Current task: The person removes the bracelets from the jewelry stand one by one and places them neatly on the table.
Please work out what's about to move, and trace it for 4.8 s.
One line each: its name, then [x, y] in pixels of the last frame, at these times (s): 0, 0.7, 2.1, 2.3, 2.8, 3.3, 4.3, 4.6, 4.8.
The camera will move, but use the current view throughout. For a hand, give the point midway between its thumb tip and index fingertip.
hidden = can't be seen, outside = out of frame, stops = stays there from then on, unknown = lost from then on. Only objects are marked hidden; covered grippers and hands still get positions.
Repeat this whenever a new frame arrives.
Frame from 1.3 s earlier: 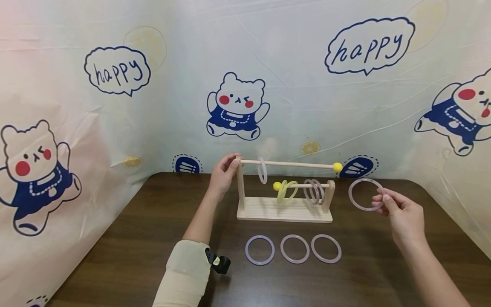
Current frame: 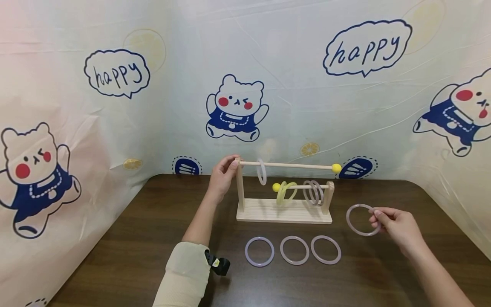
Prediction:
translucent mauve bracelet: [363, 220] [360, 234] [361, 250] stops
right hand: [365, 212] [363, 227] [362, 243] [364, 244] [367, 248] [368, 249] [355, 234] [342, 224] [333, 214]

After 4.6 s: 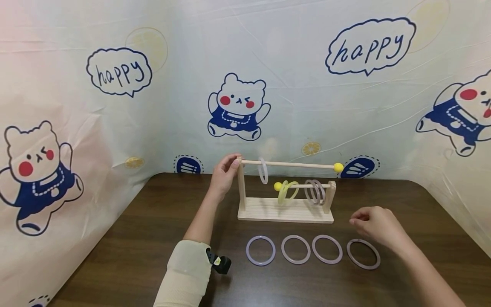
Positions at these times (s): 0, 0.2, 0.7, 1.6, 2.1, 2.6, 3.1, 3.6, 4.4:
right hand: [344, 223] [335, 214] [321, 196] [291, 185] [273, 179] [263, 176] [257, 173] [257, 173] [261, 171]

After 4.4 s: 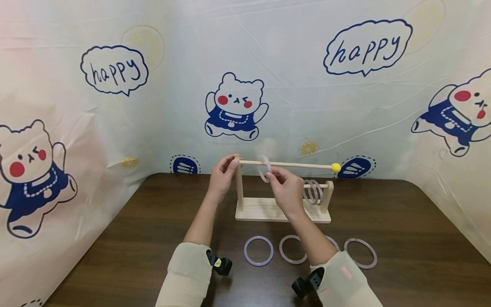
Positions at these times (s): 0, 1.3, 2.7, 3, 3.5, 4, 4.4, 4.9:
pale lavender bracelet: [264, 169] [273, 171] [292, 170] [297, 170] [302, 169] [306, 170] [309, 170] [314, 170]
right hand: [260, 171] [270, 174] [289, 174] [293, 173] [298, 173] [303, 174] [305, 174] [311, 174]

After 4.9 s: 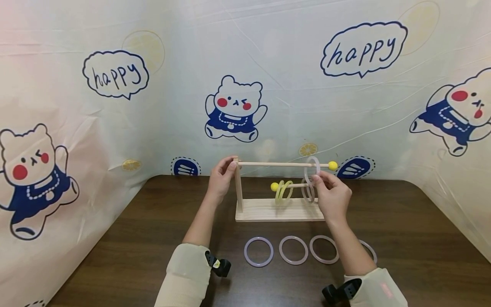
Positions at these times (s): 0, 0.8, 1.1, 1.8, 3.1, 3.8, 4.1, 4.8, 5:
pale lavender bracelet: [312, 171] [322, 171] [324, 171] [329, 170] [348, 173] [353, 178] [351, 181] [353, 192] [355, 196]
right hand: [309, 174] [318, 174] [320, 174] [327, 174] [346, 176] [355, 180] [354, 182] [358, 192] [360, 196]

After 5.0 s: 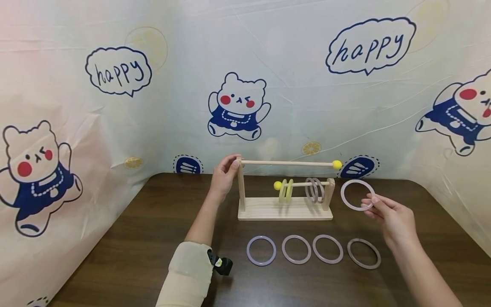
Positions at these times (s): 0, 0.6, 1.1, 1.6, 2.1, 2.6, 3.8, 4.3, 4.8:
pale lavender bracelet: [358, 195] [368, 206] [377, 213] [384, 219] [390, 224] [400, 232] [401, 249] [398, 251] [401, 253]
right hand: [363, 196] [375, 207] [385, 214] [392, 221] [396, 225] [407, 233] [408, 251] [407, 252] [411, 253]

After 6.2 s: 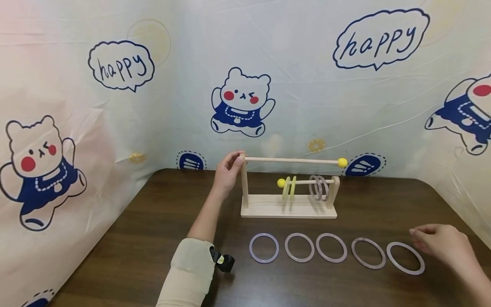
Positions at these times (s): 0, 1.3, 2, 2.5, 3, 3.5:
right hand: [403, 229] [322, 198] [292, 192] [282, 192] stops

